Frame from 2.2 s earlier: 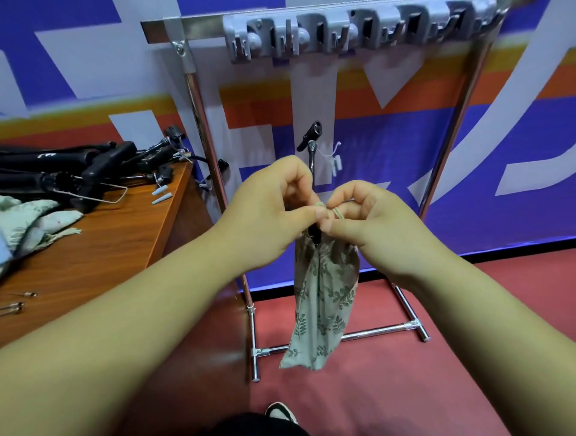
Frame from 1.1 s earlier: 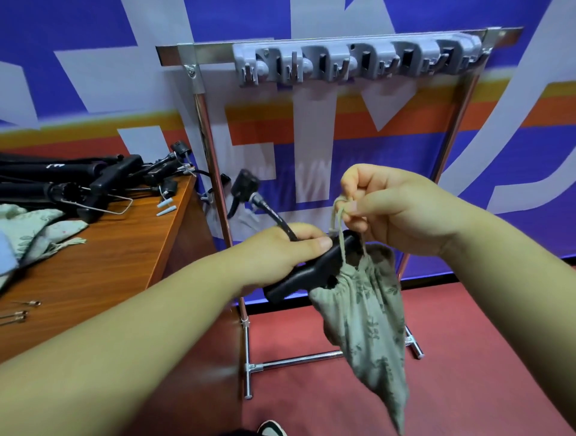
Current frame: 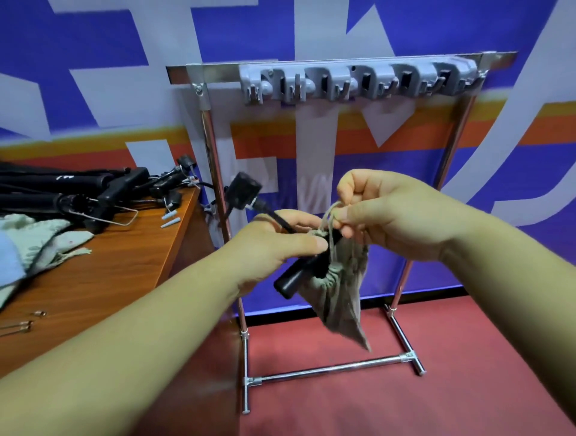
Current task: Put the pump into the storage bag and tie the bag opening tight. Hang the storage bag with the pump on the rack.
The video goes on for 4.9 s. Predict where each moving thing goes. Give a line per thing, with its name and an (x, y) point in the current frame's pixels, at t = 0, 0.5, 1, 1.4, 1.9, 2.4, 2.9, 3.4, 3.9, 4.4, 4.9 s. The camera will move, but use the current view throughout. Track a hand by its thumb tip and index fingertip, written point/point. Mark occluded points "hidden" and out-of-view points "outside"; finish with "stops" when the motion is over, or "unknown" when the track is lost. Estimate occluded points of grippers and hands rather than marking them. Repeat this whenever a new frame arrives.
green leaf-print drawstring bag: (338, 292) (321, 294) (253, 219) (266, 196) (256, 203) (263, 214) (252, 189) stops
black hand pump: (311, 265) (288, 238) (245, 161) (245, 131) (246, 151) (246, 148) (241, 145) stops
metal inflation needle: hidden hidden hidden hidden hidden hidden hidden outside (14, 310) outside hidden
left hand: (322, 248)/(328, 228) (311, 202)/(308, 200) (244, 113)/(243, 118) (241, 84)/(238, 83) (241, 125)/(241, 122) (225, 191)/(222, 197) (27, 232)/(31, 223) outside outside outside outside
right hand: (337, 219)/(349, 202) (304, 167)/(311, 147) (275, 119)/(274, 107) (271, 73)/(265, 75) (268, 111)/(263, 109) (242, 140)/(241, 127) (113, 203)/(108, 188) (4, 309)/outside (32, 306)/(22, 314) outside (50, 194)/(47, 192)

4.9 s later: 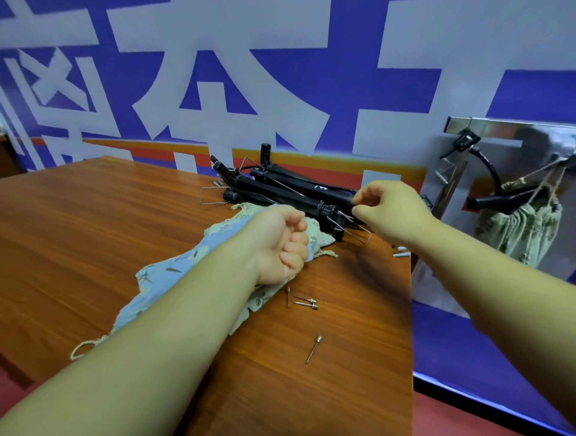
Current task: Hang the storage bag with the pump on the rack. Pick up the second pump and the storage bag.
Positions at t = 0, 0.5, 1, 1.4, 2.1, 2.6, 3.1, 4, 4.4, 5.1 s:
black hand pump: (313, 190) (312, 188) (311, 189) (315, 162) (268, 184) (155, 176) (171, 193) (165, 184) (161, 192) (190, 115)
blue floral drawstring bag: (184, 265) (184, 265) (184, 265) (184, 265) (184, 265) (232, 263) (226, 273) (223, 302) (222, 320) (286, 208)
green leaf-print drawstring bag: (265, 292) (265, 292) (265, 292) (265, 292) (265, 292) (265, 292) (238, 308) (276, 294) (276, 291) (277, 285)
left hand: (304, 220)/(300, 229) (274, 195)/(274, 201) (278, 208)/(277, 212) (279, 208)/(281, 211) (282, 165)/(284, 182) (164, 155)/(164, 176) (182, 177)/(183, 191) (171, 165)/(177, 185) (166, 173)/(170, 191) (203, 86)/(207, 99)
right hand: (354, 208)/(352, 206) (331, 197)/(336, 191) (332, 200)/(344, 199) (337, 185)/(344, 180) (318, 209)/(315, 193) (268, 256)/(273, 251) (238, 273)/(225, 250) (249, 264)/(235, 252) (220, 306)/(199, 297) (323, 107)/(321, 79)

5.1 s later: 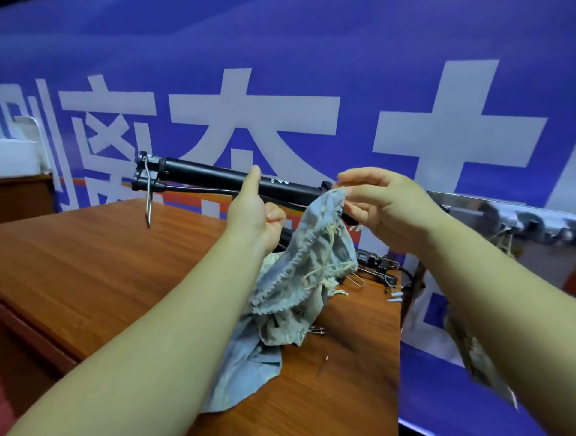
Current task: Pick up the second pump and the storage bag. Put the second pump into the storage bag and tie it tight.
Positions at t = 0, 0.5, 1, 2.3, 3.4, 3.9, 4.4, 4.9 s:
black hand pump: (245, 183) (390, 168) (525, 269) (539, 326) outside outside outside outside
blue floral drawstring bag: (311, 252) (507, 275) outside outside outside (520, 417) outside outside
green leaf-print drawstring bag: (288, 319) (249, 278) stops
left hand: (263, 170)/(263, 177) (412, 157)/(411, 173) (563, 275)/(545, 292) (559, 350)/(556, 347) (513, 376)/(500, 374) (511, 357)/(506, 358) (532, 369)/(525, 375) outside
right hand: (340, 193)/(339, 178) (568, 179)/outside outside (541, 419)/(534, 407) outside outside outside outside

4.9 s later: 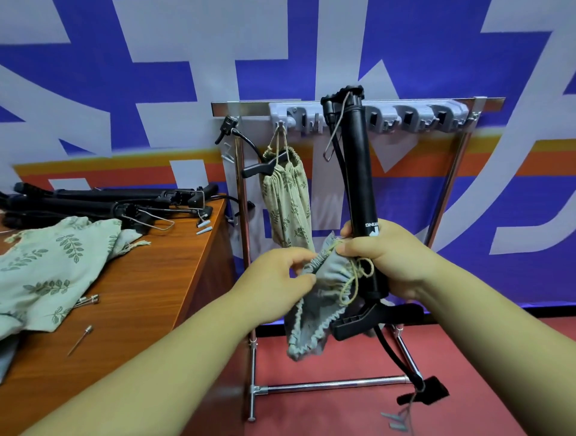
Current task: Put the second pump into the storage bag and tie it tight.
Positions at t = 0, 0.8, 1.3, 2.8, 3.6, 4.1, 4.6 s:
black hand pump: (362, 202) (367, 230) (367, 269) (317, 282) (324, 283) (321, 273) (319, 282)
blue floral drawstring bag: (322, 301) (304, 328) (280, 312) (298, 306) (299, 346) (320, 347) (321, 337)
left hand: (316, 273)/(320, 255) (284, 288)/(299, 264) (260, 286)/(285, 265) (286, 268)/(299, 241) (328, 303)/(331, 290) (323, 295)/(329, 285) (324, 287)/(327, 279)
right hand: (337, 253)/(339, 237) (368, 255)/(369, 260) (367, 271)/(379, 277) (344, 285)/(337, 264) (342, 285)/(348, 261) (344, 231)/(348, 229) (316, 250)/(315, 250)

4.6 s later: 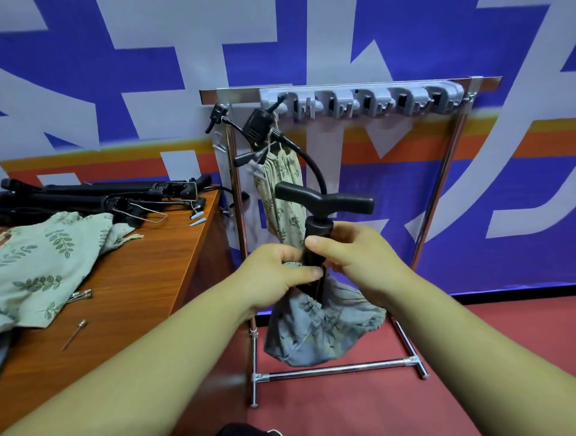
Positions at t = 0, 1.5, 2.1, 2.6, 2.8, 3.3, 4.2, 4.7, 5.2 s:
black hand pump: (313, 270) (295, 259) (292, 245) (298, 263) (304, 266) (311, 269) (322, 254) (343, 216) (330, 225)
blue floral drawstring bag: (317, 324) (350, 359) (350, 373) (348, 367) (345, 370) (362, 375) (348, 368) (316, 318) (309, 337)
left hand: (319, 274)/(322, 267) (293, 232)/(301, 249) (295, 224)/(325, 243) (297, 228)/(310, 251) (305, 230)/(311, 248) (301, 230)/(298, 245) (293, 229)/(293, 249) (329, 273)/(329, 257) (320, 285)/(343, 259)
right hand: (309, 237)/(308, 238) (305, 273)/(311, 262) (288, 285)/(284, 278) (310, 263)/(314, 253) (309, 276)/(321, 250) (318, 297)/(331, 274) (328, 284)/(312, 267) (332, 234)/(322, 208) (338, 226)/(332, 175)

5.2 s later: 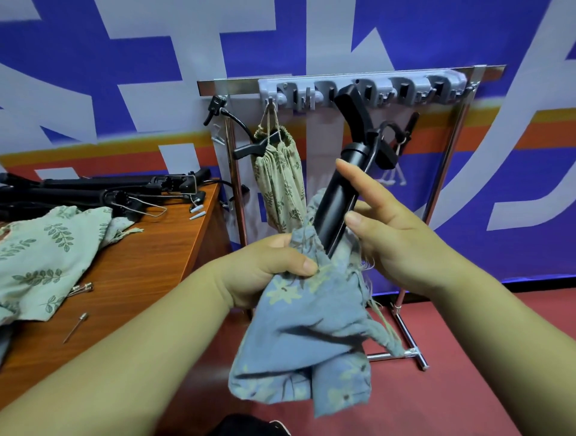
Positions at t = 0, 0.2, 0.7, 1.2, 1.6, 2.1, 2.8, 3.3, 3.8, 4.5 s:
black hand pump: (331, 216) (329, 210) (355, 218) (345, 229) (315, 263) (330, 238) (332, 240) (331, 233) stops
blue floral drawstring bag: (311, 328) (310, 332) (352, 315) (345, 319) (355, 358) (336, 324) (345, 327) (346, 330) (344, 331) (337, 310)
metal inflation needle: hidden hidden (273, 242) hidden hidden hidden (311, 260) hidden hidden hidden
left hand: (322, 276)/(344, 250) (319, 274)/(350, 247) (277, 242)/(274, 226) (274, 250)/(267, 241) (277, 266)/(297, 262) (272, 255)/(292, 252) (304, 252)/(305, 238) (316, 262)/(333, 239) (322, 262)/(317, 250) (295, 254)/(305, 240)
right hand: (339, 217)/(333, 164) (333, 220)/(320, 176) (345, 224)/(335, 208) (337, 231)/(326, 217) (335, 261)/(320, 248) (346, 238)/(341, 217) (346, 242)/(341, 221) (344, 241)/(340, 218) (341, 242)/(337, 218) (347, 244)/(352, 220)

